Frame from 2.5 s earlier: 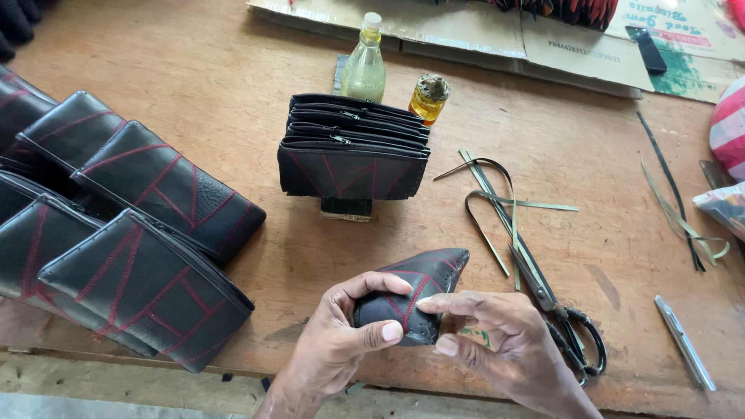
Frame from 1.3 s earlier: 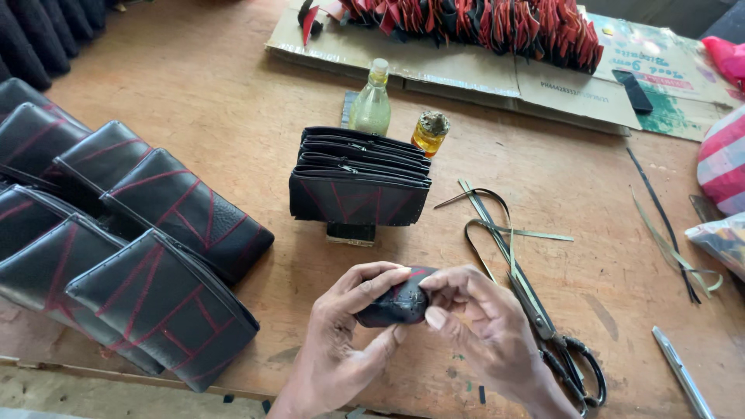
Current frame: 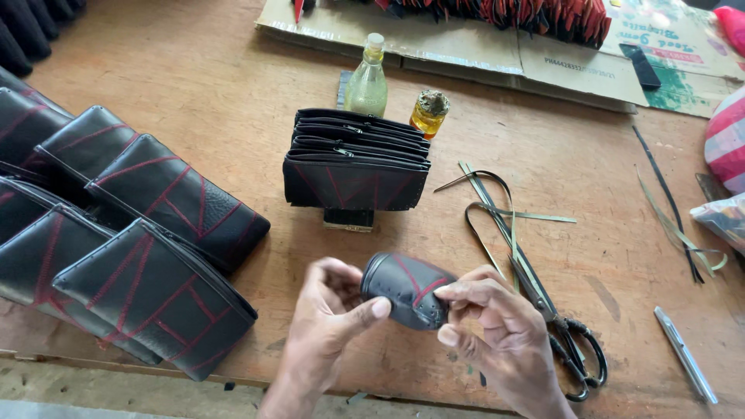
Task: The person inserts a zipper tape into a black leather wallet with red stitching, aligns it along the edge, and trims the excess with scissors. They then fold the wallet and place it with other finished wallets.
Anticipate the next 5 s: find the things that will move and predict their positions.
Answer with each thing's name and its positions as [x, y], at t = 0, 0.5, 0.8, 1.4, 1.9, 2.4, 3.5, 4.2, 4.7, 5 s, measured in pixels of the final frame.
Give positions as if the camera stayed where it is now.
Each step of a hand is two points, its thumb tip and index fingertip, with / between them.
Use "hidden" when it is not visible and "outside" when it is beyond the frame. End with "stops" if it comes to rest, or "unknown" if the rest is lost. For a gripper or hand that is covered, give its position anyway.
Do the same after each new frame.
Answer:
black leather wallet with red stitching: [407, 291] [429, 306] [423, 305] [439, 290] [418, 296] [389, 305] [394, 283] [404, 286] [398, 279] [397, 280]
left hand: [387, 299]/[361, 266] [416, 324]/[443, 291] [391, 321]/[431, 284] [407, 377]/[432, 361] [411, 322]/[410, 264] [372, 321]/[359, 253] [412, 310]/[397, 287] [416, 307]/[425, 254] [407, 291]/[421, 263] [411, 291]/[417, 265]
right hand: [440, 335]/[441, 297] [493, 333]/[471, 303] [491, 327]/[469, 303] [522, 307]/[470, 295] [407, 330]/[416, 266] [396, 353]/[398, 299] [451, 319]/[454, 286] [427, 294]/[426, 261] [419, 292]/[425, 284] [424, 292]/[424, 281]

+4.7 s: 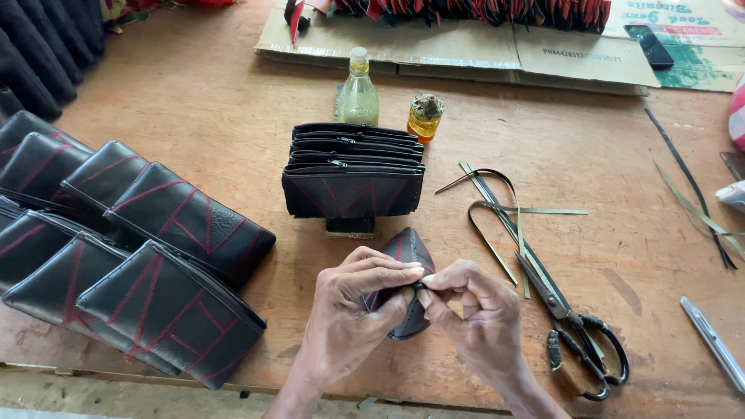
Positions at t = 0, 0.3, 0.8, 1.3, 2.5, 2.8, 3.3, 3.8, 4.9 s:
black leather wallet with red stitching: [403, 283] [401, 284] [405, 284] [402, 284] [415, 258] [430, 273] [416, 279] [416, 278] [412, 292]
left hand: [410, 294]/[422, 266] [414, 294]/[417, 268] [416, 290]/[424, 267] [407, 297]/[417, 270] [375, 299]/[361, 272] [385, 315]/[383, 279] [391, 333]/[384, 282] [386, 328]/[382, 285] [378, 331]/[383, 301]
right hand: [427, 295]/[431, 286] [430, 295]/[430, 284] [438, 293]/[432, 280] [424, 306]/[425, 281] [389, 330]/[369, 286] [386, 323]/[386, 283] [390, 340]/[391, 306] [392, 333]/[398, 305] [392, 342]/[391, 311]

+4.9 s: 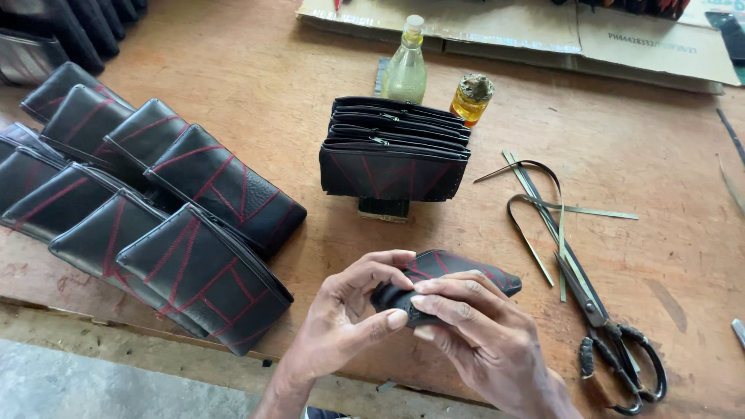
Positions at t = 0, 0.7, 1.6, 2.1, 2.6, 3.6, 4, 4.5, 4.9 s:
black leather wallet with red stitching: [442, 282] [464, 291] [426, 354] [435, 270] [415, 285] [397, 258] [393, 266] [388, 254] [387, 257]
left hand: [404, 317]/[410, 287] [406, 301]/[418, 289] [437, 333]/[440, 321] [436, 327]/[432, 288] [398, 328]/[390, 300] [418, 304]/[375, 306] [392, 307]/[375, 271] [370, 308]/[359, 270] [360, 314]/[359, 279]
right hand: [417, 330]/[420, 298] [415, 305]/[414, 291] [444, 347]/[450, 335] [453, 340]/[456, 287] [408, 326]/[414, 303] [426, 297]/[434, 269] [404, 321]/[412, 279] [375, 316]/[379, 273] [383, 313]/[375, 291]

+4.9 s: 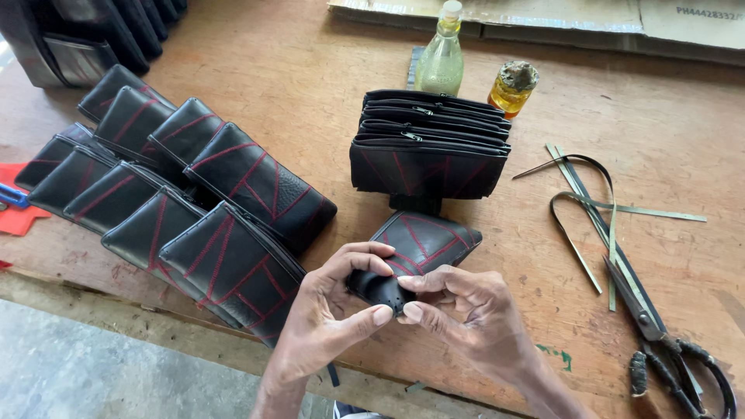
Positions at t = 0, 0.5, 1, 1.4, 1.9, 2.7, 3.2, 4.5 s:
black leather wallet with red stitching: [417, 256] [418, 257] [419, 245] [420, 242] [425, 233] [428, 242] [428, 288] [450, 284]
left hand: [388, 314]/[388, 277] [387, 317]/[381, 288] [389, 296]/[396, 253] [388, 282]/[391, 242] [394, 265]/[404, 228] [395, 291]/[404, 250] [423, 286]/[424, 219] [463, 351]/[461, 253]
right hand: [412, 312]/[404, 290] [411, 314]/[412, 307] [407, 300]/[406, 269] [400, 285]/[401, 262] [413, 268]/[409, 247] [413, 288]/[410, 268] [445, 276]/[445, 268] [504, 325]/[497, 301]

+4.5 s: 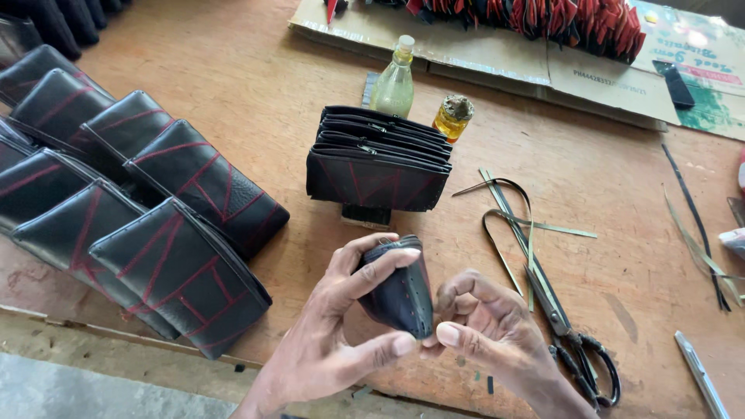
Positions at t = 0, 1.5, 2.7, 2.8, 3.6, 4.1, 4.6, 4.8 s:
black leather wallet with red stitching: [399, 289] [404, 279] [392, 273] [394, 278] [389, 272] [391, 271] [371, 273] [383, 300]
left hand: [411, 349]/[410, 257] [422, 314]/[424, 260] [407, 310]/[400, 234] [403, 331]/[407, 263] [418, 323]/[415, 309] [402, 334]/[400, 294] [380, 259]/[355, 230] [391, 282]/[371, 240]
right hand: [447, 326]/[440, 305] [438, 315]/[444, 306] [419, 302]/[420, 286] [428, 324]/[427, 299] [424, 323]/[427, 302] [439, 317]/[436, 279] [522, 256]/[514, 249] [517, 229]/[505, 224]

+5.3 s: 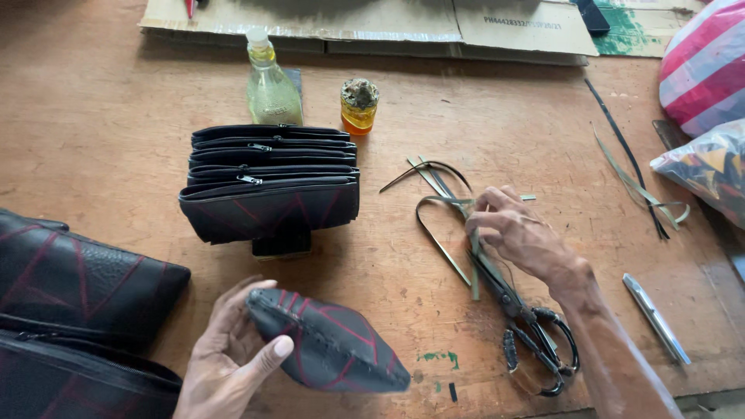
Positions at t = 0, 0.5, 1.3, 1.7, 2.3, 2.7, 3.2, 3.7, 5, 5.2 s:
black leather wallet with red stitching: [328, 341] [349, 339] [322, 314] [322, 304] [325, 319] [350, 317] [350, 317] [346, 311] [369, 299] [380, 303]
thin black and pale green strip: [471, 200] [502, 198] [468, 300] outside outside [322, 381] outside outside [398, 400] [421, 412]
bunch of thin black and pale green strips: [456, 207] [477, 205] [467, 199] stops
left hand: [284, 339]/[268, 283] [293, 356]/[285, 297] [315, 349]/[278, 302] [323, 337]/[289, 283] [332, 328]/[335, 294] [329, 349]/[336, 300] [344, 344]/[350, 270] [325, 334]/[337, 273] [361, 320]/[366, 301] [387, 325]/[389, 298]
right hand: [476, 246]/[463, 238] [497, 230]/[498, 230] [545, 310]/[527, 288] [453, 358]/[439, 347] [383, 332]/[375, 316] [372, 309]/[375, 295] [375, 330]/[370, 295] [361, 324]/[378, 305] [429, 304]/[428, 290] [444, 320]/[454, 312]

